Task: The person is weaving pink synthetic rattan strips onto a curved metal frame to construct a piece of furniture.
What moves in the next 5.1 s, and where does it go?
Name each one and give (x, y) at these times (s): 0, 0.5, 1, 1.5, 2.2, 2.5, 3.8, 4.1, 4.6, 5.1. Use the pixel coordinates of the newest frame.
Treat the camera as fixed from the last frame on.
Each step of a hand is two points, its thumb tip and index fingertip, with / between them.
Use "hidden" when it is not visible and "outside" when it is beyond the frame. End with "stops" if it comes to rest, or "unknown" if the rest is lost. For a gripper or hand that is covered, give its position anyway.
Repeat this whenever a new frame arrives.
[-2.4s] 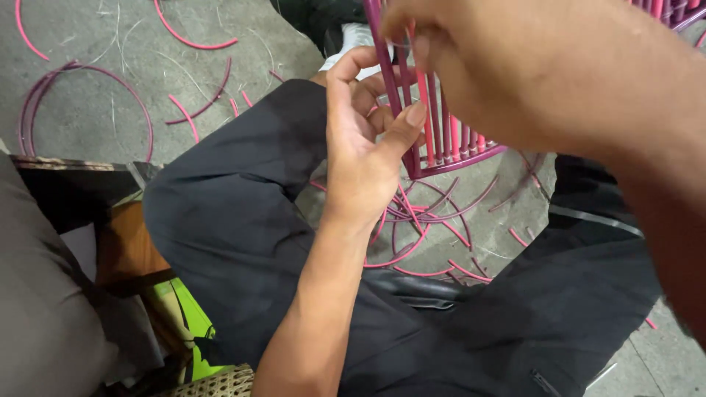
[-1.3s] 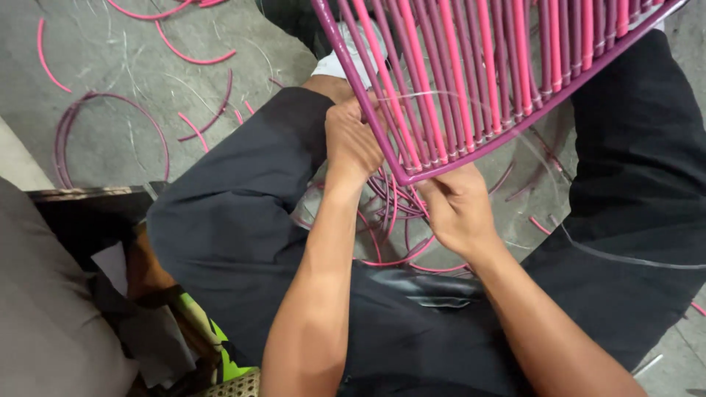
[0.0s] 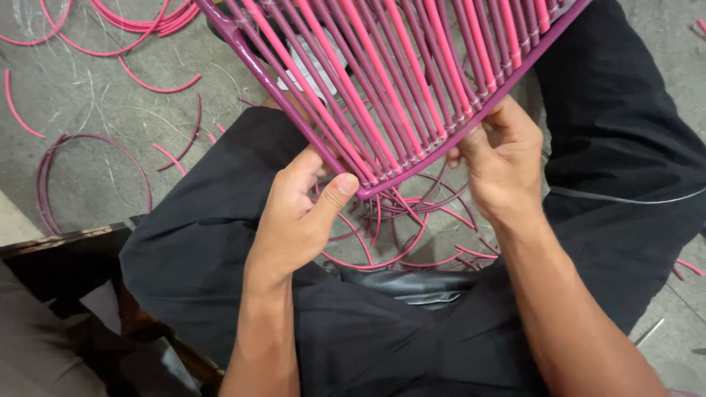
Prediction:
purple metal frame woven with pink rattan strips: (403, 72) (401, 74) (411, 72) (404, 78) (399, 79) (367, 87) (367, 87) (367, 87) (367, 89) (361, 102)
clear nylon binding line: (563, 192) (506, 114) (512, 115) (506, 105) (448, 217) (451, 234) (396, 241) (411, 372) (442, 330) (425, 317)
left hand: (356, 177)/(360, 146) (359, 174)/(360, 137) (364, 179)/(367, 144) (361, 177)/(361, 140) (357, 178)/(356, 160) (328, 208)/(322, 199) (406, 261)/(406, 267) (422, 299)/(415, 305) (358, 207)/(350, 191) (353, 202)/(353, 189)
right hand: (461, 119)/(457, 106) (447, 115)/(447, 81) (452, 125)/(442, 84) (487, 125)/(453, 111) (414, 245)/(406, 251) (448, 267)/(442, 271) (673, 167)/(651, 159) (423, 222)/(404, 215) (411, 211)/(418, 207) (386, 201)/(391, 197)

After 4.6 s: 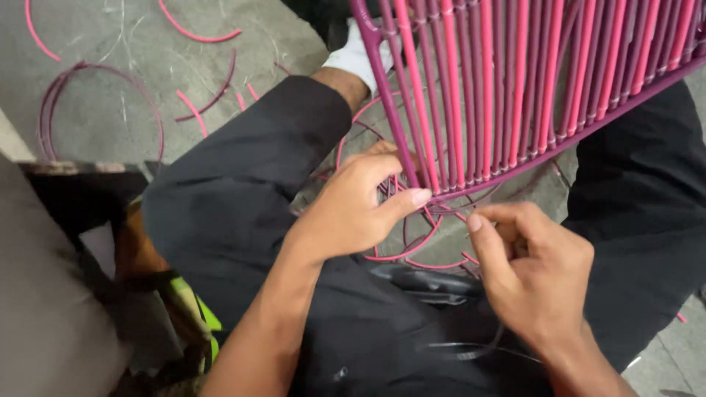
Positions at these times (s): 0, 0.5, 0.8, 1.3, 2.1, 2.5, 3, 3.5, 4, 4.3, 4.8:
purple metal frame woven with pink rattan strips: (524, 77) (517, 89) (499, 87) (501, 94) (533, 99) (517, 82) (486, 123) (524, 38) (517, 87) (517, 86) (532, 83)
clear nylon binding line: (485, 347) (480, 331) (468, 333) (449, 344) (462, 313) (494, 310) (546, 305) (481, 304) (506, 206) (566, 352) (537, 283)
left hand: (424, 201)/(416, 183) (425, 195)/(422, 181) (424, 198)/(409, 186) (427, 198)/(410, 183) (429, 202)/(430, 184) (436, 171)/(425, 158) (429, 195)/(412, 179) (430, 191)/(408, 155) (396, 179)/(408, 160) (426, 137)/(432, 119) (387, 146)/(395, 118)
right hand: (476, 219)/(483, 217) (457, 203)/(465, 199) (437, 204)/(445, 202) (442, 256)/(432, 260) (327, 324)/(313, 316) (419, 388)/(417, 379) (556, 22)/(529, 55) (414, 107)/(407, 111) (541, 198)/(502, 183) (485, 211)/(468, 202) (429, 183)/(424, 160)

